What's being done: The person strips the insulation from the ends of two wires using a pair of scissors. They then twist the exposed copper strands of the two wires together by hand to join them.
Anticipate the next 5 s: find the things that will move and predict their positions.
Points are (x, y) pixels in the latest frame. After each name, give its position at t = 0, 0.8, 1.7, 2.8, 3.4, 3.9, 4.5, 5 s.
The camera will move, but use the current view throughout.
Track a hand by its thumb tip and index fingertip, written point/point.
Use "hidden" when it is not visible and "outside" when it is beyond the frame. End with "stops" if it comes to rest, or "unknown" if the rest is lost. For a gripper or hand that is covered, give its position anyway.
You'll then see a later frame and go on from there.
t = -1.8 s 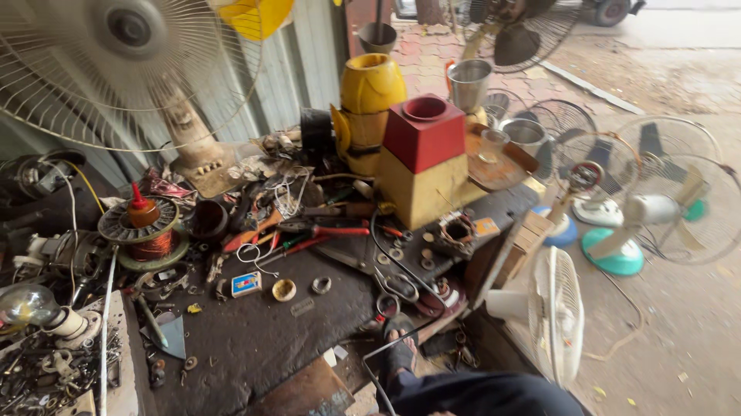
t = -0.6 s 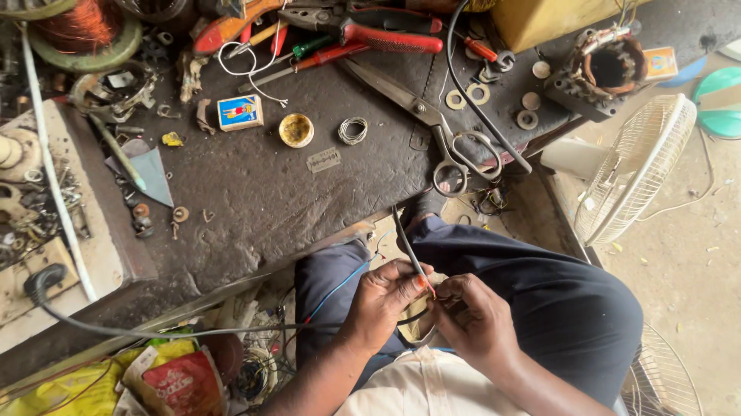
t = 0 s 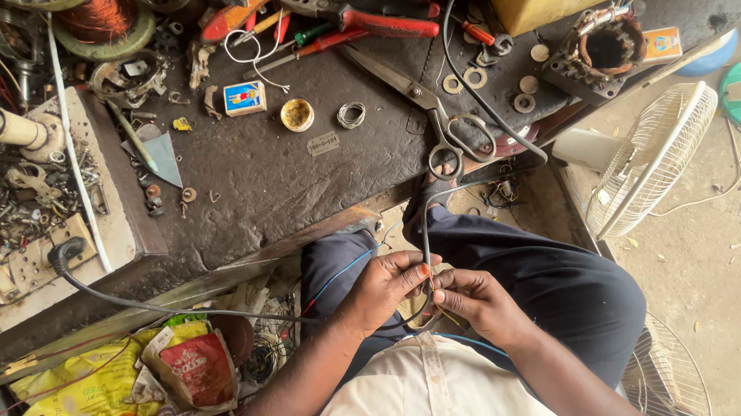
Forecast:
dark grey power cord with exposed wire ends: (427, 261) (425, 276) (427, 282) (426, 279) (429, 278) (423, 278) (415, 276) (413, 275)
left hand: (426, 270)/(438, 262) (419, 308)/(421, 278) (417, 302)/(420, 287) (419, 296)/(423, 280) (425, 296)/(427, 284) (421, 290)/(423, 287) (417, 284)/(418, 284) (417, 283)/(416, 286)
right hand: (437, 295)/(425, 295) (441, 287)/(427, 293) (432, 283)/(434, 264) (428, 294)/(434, 268) (433, 289)/(441, 271) (431, 297)/(440, 276) (427, 295)/(426, 280) (421, 302)/(422, 283)

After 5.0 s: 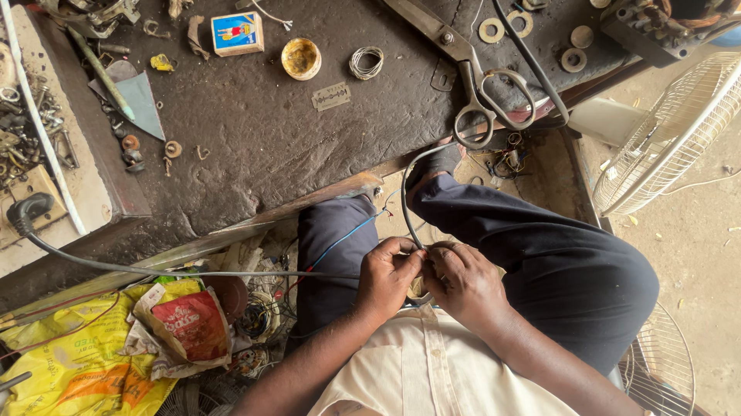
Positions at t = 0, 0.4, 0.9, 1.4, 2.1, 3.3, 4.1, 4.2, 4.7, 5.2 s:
dark grey power cord with exposed wire ends: (419, 245) (418, 243) (419, 245) (418, 252) (418, 261) (428, 268) stops
left hand: (422, 253)/(421, 256) (420, 247)/(422, 252) (420, 250)/(421, 251) (424, 260)/(425, 253) (420, 268)/(423, 262) (437, 280)/(438, 276) (426, 279)/(431, 275) (424, 278)/(429, 276) (431, 285)/(429, 284) (430, 284)/(427, 282)
right hand: (426, 273)/(429, 254) (430, 266)/(434, 250) (431, 258)/(436, 249) (436, 275)/(433, 264) (435, 279)/(435, 244) (452, 288)/(455, 272) (439, 290)/(444, 277) (439, 290)/(447, 275) (442, 291)/(452, 280) (437, 288)/(450, 267)

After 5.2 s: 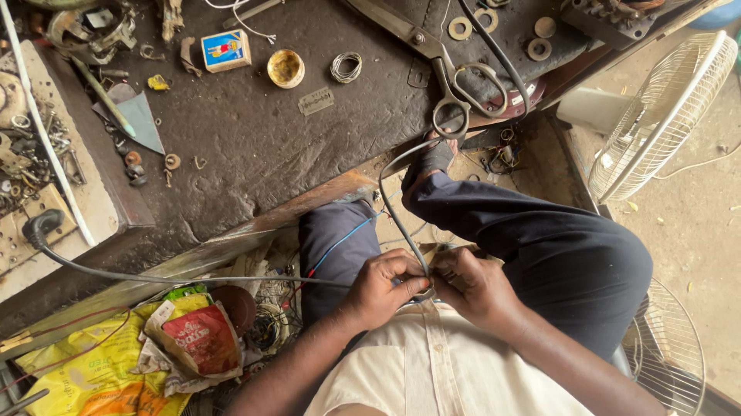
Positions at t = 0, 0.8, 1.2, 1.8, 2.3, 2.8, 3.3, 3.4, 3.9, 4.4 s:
dark grey power cord with exposed wire ends: (425, 269) (415, 256) (404, 252) (393, 243) (393, 255) (390, 251) (390, 251) (389, 249) (393, 254) (396, 244)
left hand: (425, 282)/(422, 281) (415, 268)/(418, 264) (401, 258)/(409, 254) (384, 239)/(395, 235) (396, 263)/(394, 228) (390, 261)/(390, 235) (388, 259)/(388, 236) (389, 259)/(388, 234) (392, 265)/(386, 227) (400, 246)/(394, 212)
right hand: (433, 287)/(443, 265) (424, 275)/(435, 241) (425, 287)/(420, 240) (417, 294)/(420, 269) (406, 298)/(404, 285) (426, 281)/(422, 275) (410, 286)/(416, 283) (407, 286)/(413, 280) (414, 285)/(414, 278) (426, 289)/(431, 282)

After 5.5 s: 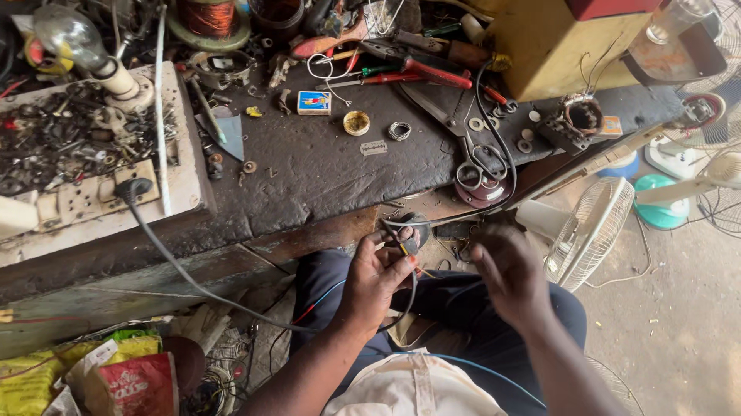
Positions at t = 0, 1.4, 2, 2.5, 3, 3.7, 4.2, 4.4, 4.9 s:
large metal scissors: (456, 128) (439, 280) (435, 267) (435, 267) (432, 266) (482, 255) (482, 236) (479, 237) (449, 267)
dark grey power cord with exposed wire ends: (405, 251) (415, 231) (414, 234) (412, 235) (409, 236) (415, 254) (418, 259) (419, 259) (412, 257)
left hand: (413, 259)/(402, 236) (419, 233)/(404, 218) (417, 237)/(403, 220) (417, 237)/(403, 223) (413, 238)/(401, 227) (421, 257)/(408, 241) (426, 272)/(428, 260) (425, 271)/(425, 263) (424, 264)/(428, 257)
right hand: (476, 252)/(477, 246) (437, 341)/(424, 315) (425, 323)/(419, 306) (425, 321)/(422, 307) (422, 316)/(421, 311) (441, 281)/(449, 267) (452, 268)/(458, 255) (450, 271)/(457, 257) (445, 317)/(462, 273)

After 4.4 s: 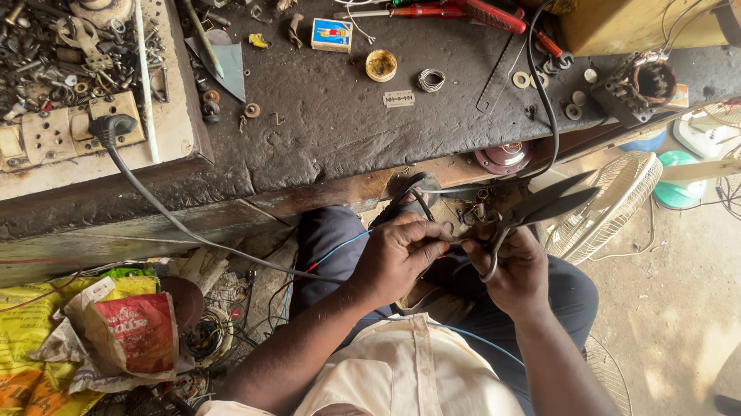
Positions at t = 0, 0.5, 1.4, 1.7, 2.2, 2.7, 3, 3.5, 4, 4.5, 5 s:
large metal scissors: (513, 221) (470, 246) (467, 248) (466, 248) (470, 239) (570, 230) (559, 147) (486, 82) stops
dark grey power cord with exposed wire ends: (439, 232) (433, 229) (424, 233) (422, 232) (429, 235) (422, 233) (421, 231) (415, 233) (419, 241) (419, 245) (421, 249)
left hand: (445, 248)/(447, 239) (445, 240)/(451, 233) (439, 248)/(444, 241) (436, 246)/(442, 239) (442, 240)/(447, 235) (438, 242)/(443, 238) (431, 238)/(435, 233) (420, 237)/(424, 235) (421, 244)/(426, 239) stops
right hand: (470, 250)/(481, 236) (454, 296)/(481, 253) (457, 260)/(480, 260) (454, 259)/(485, 266) (466, 253)/(491, 265) (574, 229)/(568, 218) (558, 188)/(569, 183) (505, 178)/(510, 140) (443, 256)/(438, 244) (430, 263)/(434, 255) (428, 273)/(426, 261)

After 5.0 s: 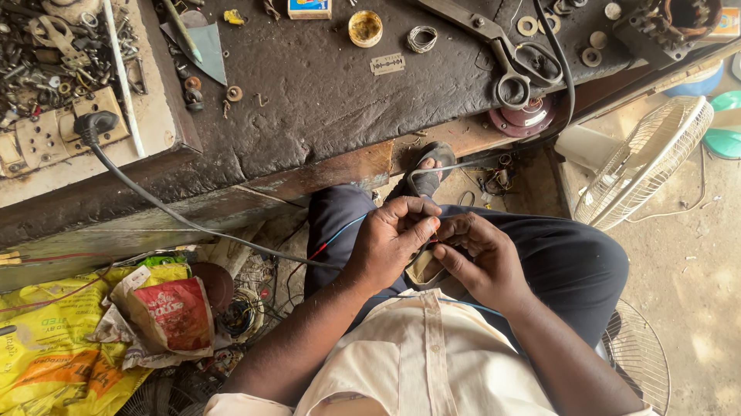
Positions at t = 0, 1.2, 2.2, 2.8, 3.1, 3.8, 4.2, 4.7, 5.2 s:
left hand: (434, 222)/(437, 215) (433, 253)/(443, 219) (429, 254)/(438, 223) (435, 254)/(438, 223) (437, 256)/(443, 224) (438, 253)/(441, 228) (436, 255)/(439, 229) (429, 260)/(441, 231) (429, 263)/(443, 236)
right hand: (440, 250)/(438, 239) (449, 242)/(442, 246) (456, 249)/(443, 237) (451, 242)/(447, 236) (453, 238)/(456, 231) (449, 258)/(442, 249) (448, 262)/(442, 250) (437, 256)/(452, 254) (443, 260)/(457, 240)

